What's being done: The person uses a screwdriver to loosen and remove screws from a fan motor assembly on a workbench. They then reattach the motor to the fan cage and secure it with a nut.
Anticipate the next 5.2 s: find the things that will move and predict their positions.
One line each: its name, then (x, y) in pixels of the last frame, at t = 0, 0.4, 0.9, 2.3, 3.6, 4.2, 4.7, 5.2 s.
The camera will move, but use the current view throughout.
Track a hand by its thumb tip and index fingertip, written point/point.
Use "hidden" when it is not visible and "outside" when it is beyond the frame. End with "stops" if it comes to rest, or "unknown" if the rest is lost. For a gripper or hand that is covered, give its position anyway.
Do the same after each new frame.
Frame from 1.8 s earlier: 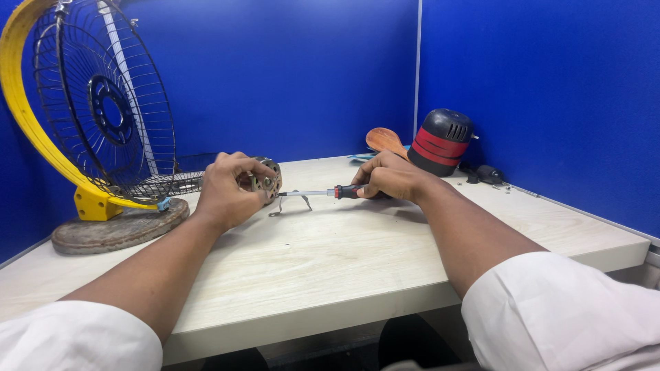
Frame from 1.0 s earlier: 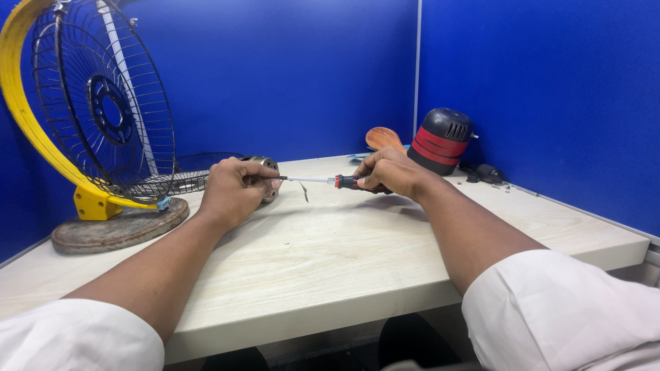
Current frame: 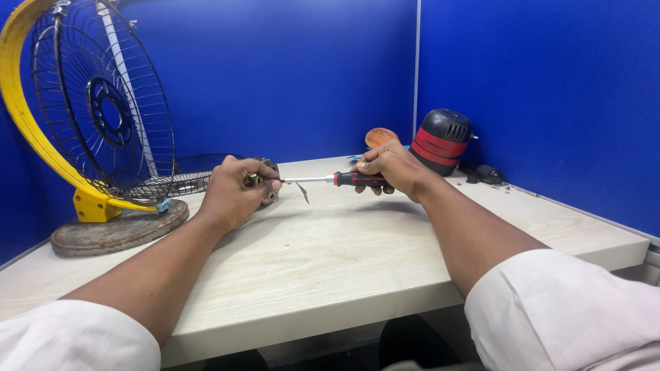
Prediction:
left hand: (280, 185)/(277, 180) (279, 184)/(276, 177) (273, 185)/(276, 176) (257, 181)/(252, 157) (258, 202)/(253, 164) (250, 204)/(230, 155) (257, 202)/(244, 157) (258, 188)/(256, 162)
right hand: (361, 166)/(353, 176) (355, 173)/(353, 178) (352, 172)/(353, 176) (351, 165)/(352, 165) (348, 169)/(349, 166) (350, 168)/(351, 163) stops

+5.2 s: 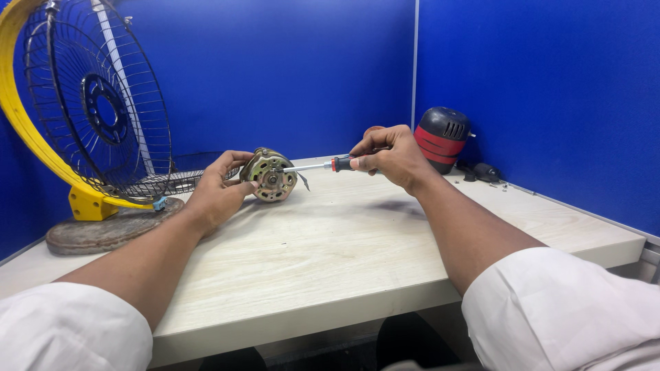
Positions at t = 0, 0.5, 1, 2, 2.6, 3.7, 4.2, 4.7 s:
red and black screwdriver: (336, 164) (339, 162) (341, 161) (342, 151) stops
metal fan motor: (270, 175) (289, 176) (295, 176) (296, 176) (295, 176) (292, 177) (286, 177) (276, 174)
left hand: (256, 186)/(255, 160) (274, 180)/(277, 152) (265, 175)/(268, 178) (279, 190)/(276, 191) (281, 191)/(275, 192) (282, 188)/(282, 158) (285, 186)/(290, 152) (275, 183)/(284, 177)
right hand: (352, 165)/(352, 159) (356, 162)/(355, 157) (358, 162)/(357, 155) (359, 152)/(359, 146) (358, 151)/(358, 148) (355, 150)/(356, 148) (357, 149)/(357, 147) (361, 149)/(362, 146)

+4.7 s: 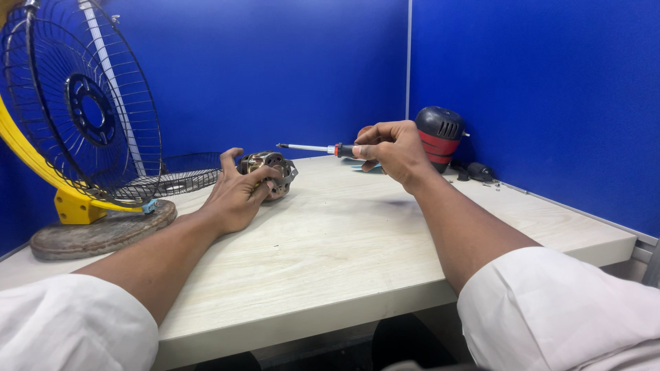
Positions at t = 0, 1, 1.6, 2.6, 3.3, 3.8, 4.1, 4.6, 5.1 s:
red and black screwdriver: (338, 149) (337, 159) (334, 180) (334, 179) (329, 177) stops
left hand: (269, 183)/(278, 177) (264, 197)/(272, 184) (269, 199)/(272, 190) (261, 196)/(279, 183) (264, 195)/(274, 176) stops
right hand: (355, 149)/(356, 146) (354, 156)/(355, 152) (349, 177)/(350, 170) (349, 175)/(350, 170) (343, 176)/(346, 171) (342, 176)/(345, 172) (341, 176)/(344, 173) (342, 163)/(345, 175) (349, 165)/(351, 178)

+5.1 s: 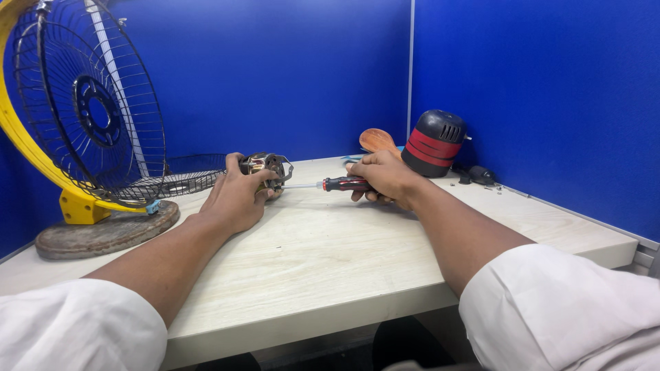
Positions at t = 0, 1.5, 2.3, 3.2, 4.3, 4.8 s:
right hand: (349, 168)/(351, 180) (358, 167)/(360, 180) (356, 163)/(360, 179) (350, 168)/(354, 186) (342, 183)/(346, 188) (343, 177)/(345, 181)

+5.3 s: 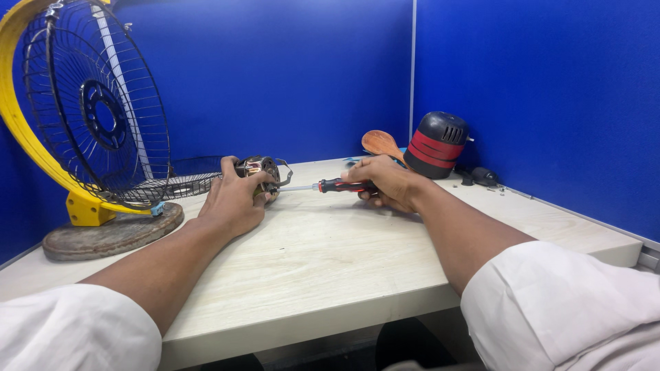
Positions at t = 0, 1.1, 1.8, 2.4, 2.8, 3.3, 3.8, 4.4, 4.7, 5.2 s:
right hand: (348, 176)/(350, 183) (343, 174)/(347, 169) (346, 171)/(351, 189) (343, 169)/(348, 184) (344, 166)/(349, 185) (341, 172)/(346, 187) (338, 178)/(342, 192) (336, 169)/(342, 185) (340, 173)/(345, 183) (336, 179)/(342, 185)

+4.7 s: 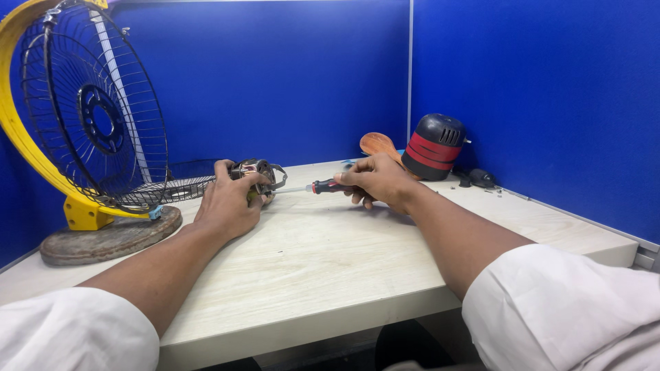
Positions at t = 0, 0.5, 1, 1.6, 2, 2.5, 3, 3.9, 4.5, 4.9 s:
red and black screwdriver: (318, 187) (316, 187) (315, 198) (314, 195) (314, 196) (312, 197) (335, 170) (352, 189) (352, 189) (347, 189)
left hand: (265, 201)/(266, 185) (264, 202)/(266, 186) (263, 203)/(265, 186) (261, 203)/(264, 187) (262, 202)/(264, 185) (258, 203)/(263, 189) (266, 203)/(270, 176) (232, 195)/(226, 192) (247, 190)/(241, 183) (257, 200)/(228, 171)
right hand: (339, 176)/(344, 185) (335, 182)/(341, 188) (325, 188)/(339, 201) (319, 199)/(325, 201) (321, 204)/(330, 196) (317, 194)/(325, 205) (346, 173)/(347, 174) (361, 200)/(365, 188) (354, 196)/(363, 184) (343, 200)/(339, 184)

